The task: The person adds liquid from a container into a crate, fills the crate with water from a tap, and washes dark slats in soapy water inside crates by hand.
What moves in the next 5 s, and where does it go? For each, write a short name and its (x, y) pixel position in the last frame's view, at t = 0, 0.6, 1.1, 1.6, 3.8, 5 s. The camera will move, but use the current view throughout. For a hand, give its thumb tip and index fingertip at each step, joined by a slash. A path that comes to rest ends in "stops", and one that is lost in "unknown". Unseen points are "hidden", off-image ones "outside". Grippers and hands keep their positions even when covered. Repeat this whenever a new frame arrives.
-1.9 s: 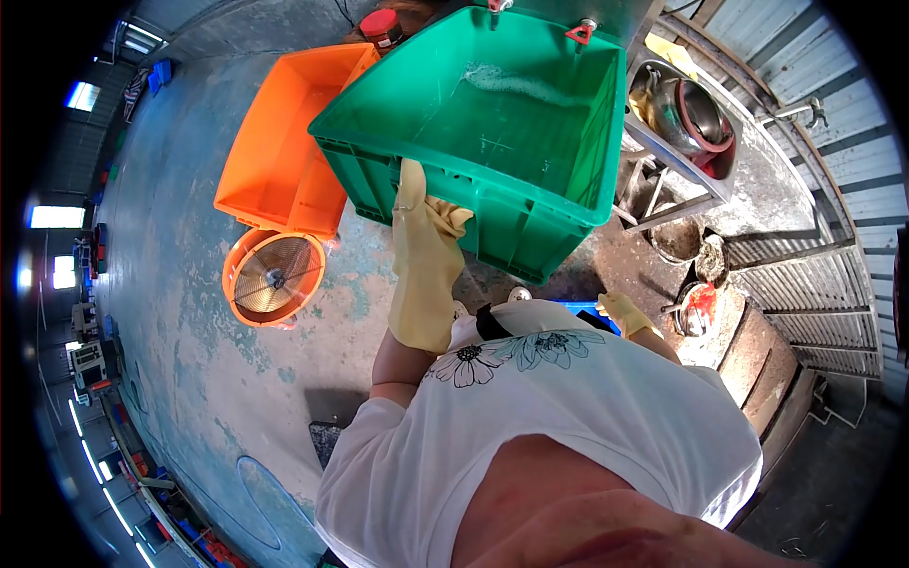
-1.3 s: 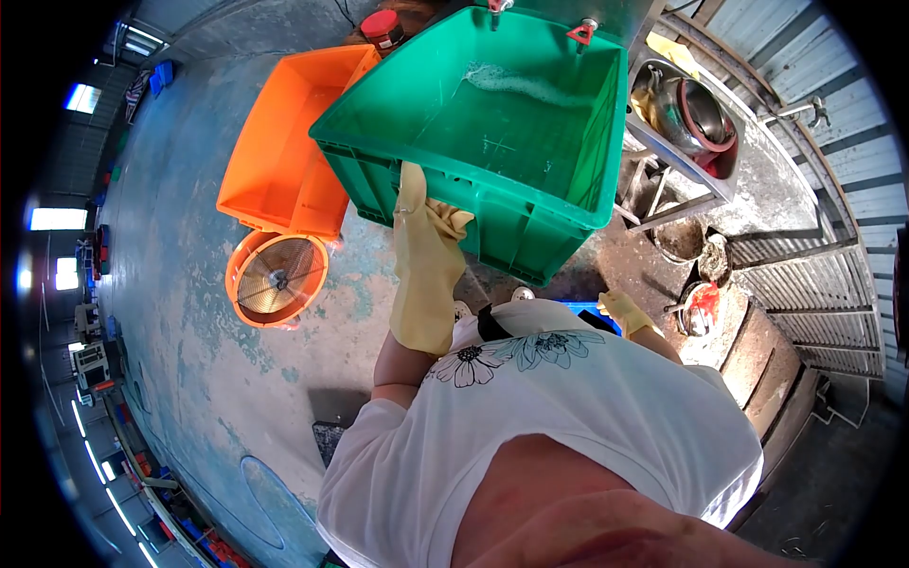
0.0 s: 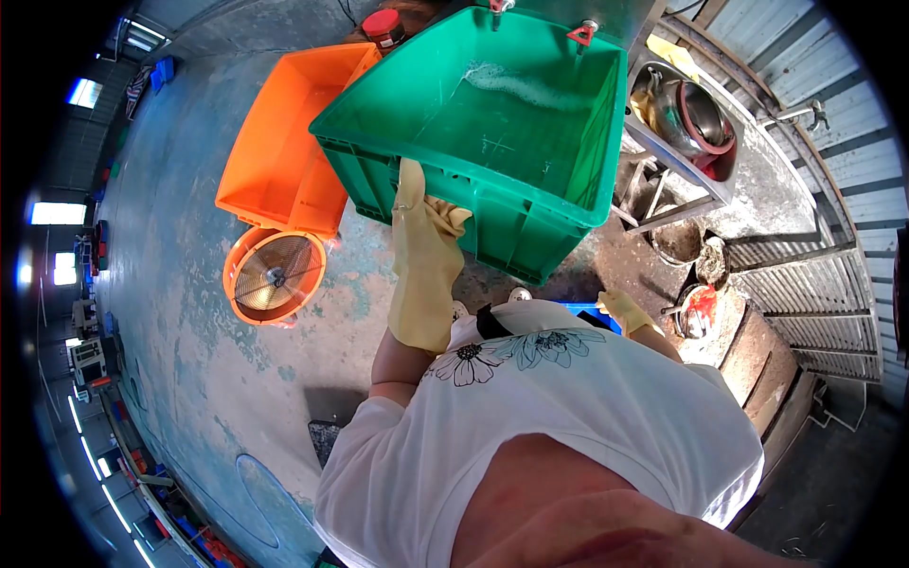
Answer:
green plastic crate: (481, 141) (482, 142) (481, 145) (476, 143) (485, 142) (465, 164)
left hand: (408, 156)/(426, 169) (410, 153)/(432, 158) (408, 151)/(435, 160) (408, 152)/(432, 169) (424, 184)/(459, 189) (387, 184)/(423, 172)
right hand: (596, 292)/(595, 301) (632, 255)/(615, 255) (701, 90)/(675, 83) (622, 76)/(608, 51) (612, 81)/(600, 66) (626, 22)/(629, 24)

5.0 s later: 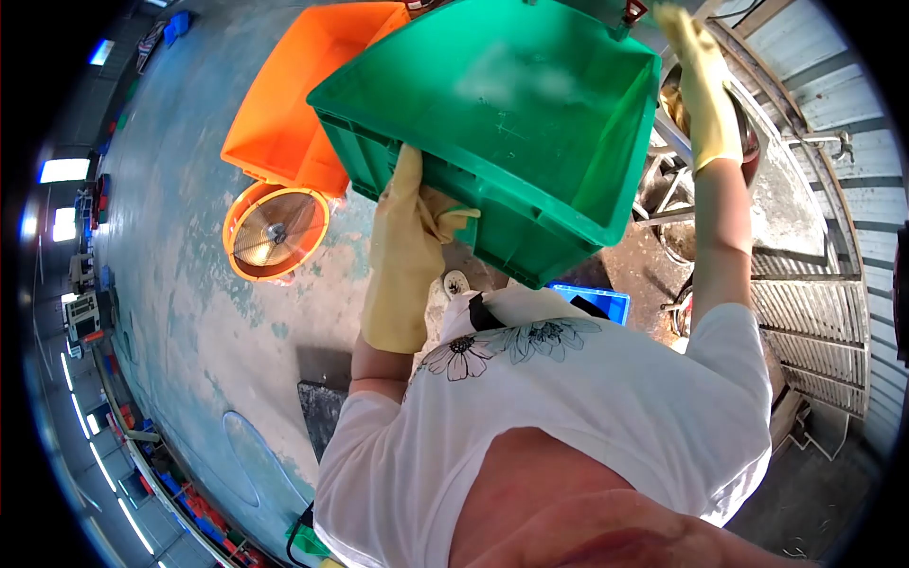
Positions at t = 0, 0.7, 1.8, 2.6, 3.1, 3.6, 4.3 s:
green plastic crate: (497, 135) (437, 158) (540, 426) (452, 539) (442, 552) (474, 550) (536, 533)
left hand: (412, 146)/(451, 138) (292, 161)/(290, 131) (578, 367)/(580, 368) outside/(492, 562) (480, 565)/(478, 560) (514, 561)/(507, 559) (596, 521)/(594, 521)
right hand: (672, 19)/(674, 21) (622, 128)/(617, 119) (484, 510)/(486, 503) (357, 528)/(358, 524) (382, 549)/(384, 546) (436, 565)/(440, 560) (508, 555)/(507, 546)

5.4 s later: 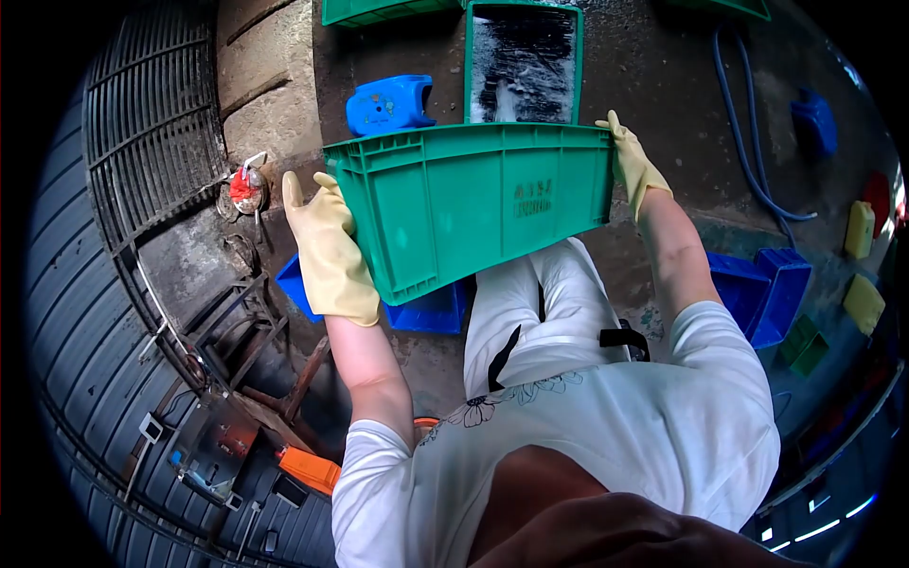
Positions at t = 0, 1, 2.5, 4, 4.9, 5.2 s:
green plastic crate: (473, 202) (475, 191) (674, 271) (624, 250) stops
left hand: (284, 179)/(319, 177) (346, 159)/(384, 156) (588, 188)/(577, 187) (334, 152)/(313, 167) (386, 11)/(379, 15) (516, 9)/(512, 2)
right hand: (609, 111)/(595, 124) (637, 160)/(625, 161) (693, 316)/(688, 316) (505, 180)/(516, 166) (458, 116)/(448, 122) (518, 126)/(513, 136)

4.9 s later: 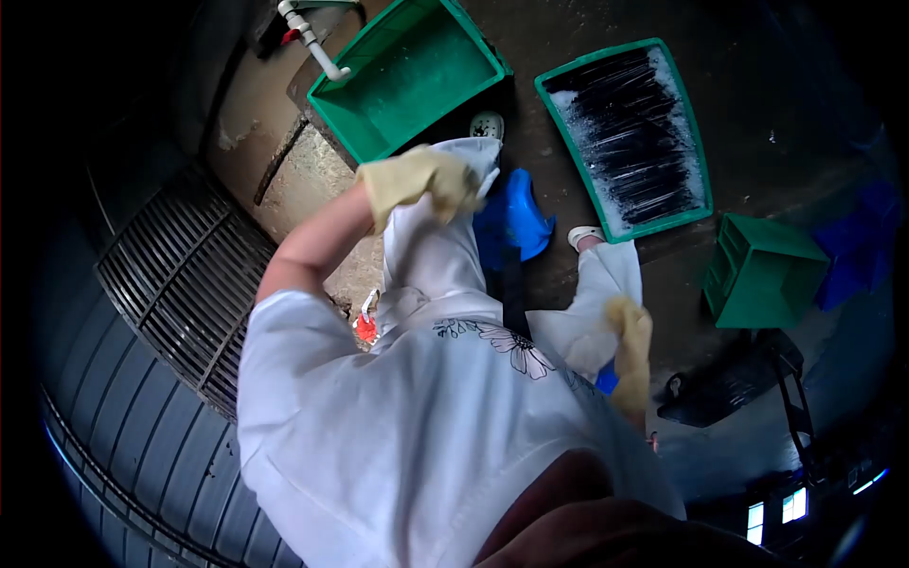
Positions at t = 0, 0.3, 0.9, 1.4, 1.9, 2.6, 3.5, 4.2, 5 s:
green crate of soapy slats: (629, 138) (635, 136) (625, 142) (628, 150) (626, 151) (624, 154) stops
left hand: (478, 207)/(463, 204) (588, 79)/(572, 65) (580, 77)/(571, 81) (559, 122)/(551, 129) (563, 121)/(554, 133) (565, 128)/(555, 139) (559, 122)/(554, 126) (562, 122)/(554, 129) (563, 124)/(555, 133)
right hand: (627, 308)/(613, 307) (649, 223)/(641, 225) (667, 212)/(662, 222) (706, 188)/(717, 199) (619, 152)/(630, 133) (574, 128)/(623, 129) (617, 136)/(662, 144) (639, 200)/(647, 208) (648, 206)/(653, 212)

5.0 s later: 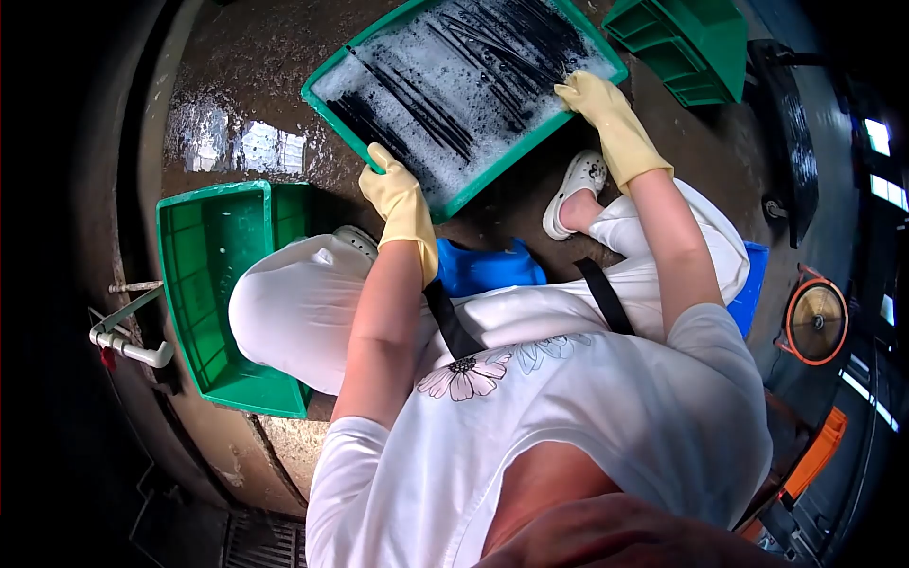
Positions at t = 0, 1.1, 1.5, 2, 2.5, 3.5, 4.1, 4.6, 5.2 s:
bunch of dark slats: (466, 84) (466, 83) (466, 83) (466, 83) (466, 83) (471, 80) (459, 80) (465, 91) (458, 103)
left hand: (374, 141)/(391, 165) (378, 141)/(391, 163) (349, 117)/(341, 141) (355, 125)/(374, 135) (367, 136)/(384, 164) (365, 139)/(385, 165) stops
right hand: (554, 93)/(568, 95) (632, 102)/(654, 88) (555, 94)/(591, 92) (573, 85)/(578, 77) (505, 74)/(566, 58) (389, 67)/(393, 65) (387, 131)/(387, 100) (427, 73)/(439, 16) (412, 89)/(405, 56)

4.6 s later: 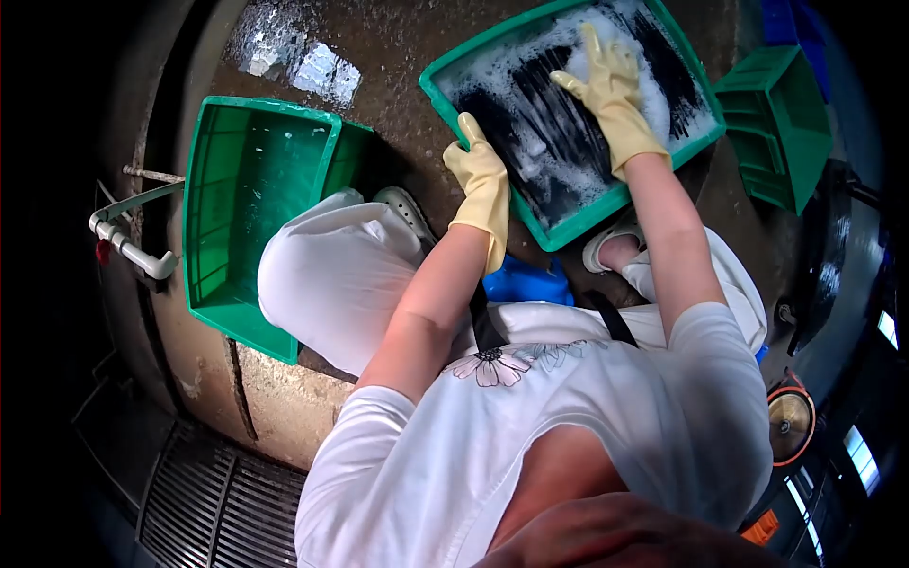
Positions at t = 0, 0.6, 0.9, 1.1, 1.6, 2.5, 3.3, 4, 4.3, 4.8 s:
bunch of dark slats: (575, 106) (573, 120) (577, 118) (578, 110) (582, 118) (589, 94) (578, 93) stops
left hand: (464, 111)/(478, 148) (463, 109)/(475, 144) (463, 110)/(474, 141) (464, 111)/(473, 145) (463, 111)/(471, 145) (505, 91)/(502, 87) (462, 88)/(502, 74) (526, 133)/(553, 134) (530, 135)/(565, 132) (529, 157)/(539, 141)
right hand: (550, 75)/(586, 25) (540, 89)/(547, 52) (524, 173)/(532, 171) (526, 154)/(524, 151) (597, 267)/(581, 259) (479, 87)/(512, 56) (477, 95)/(482, 66) (586, 94)/(616, 84) (534, 130)/(576, 98) (551, 129)/(582, 94)

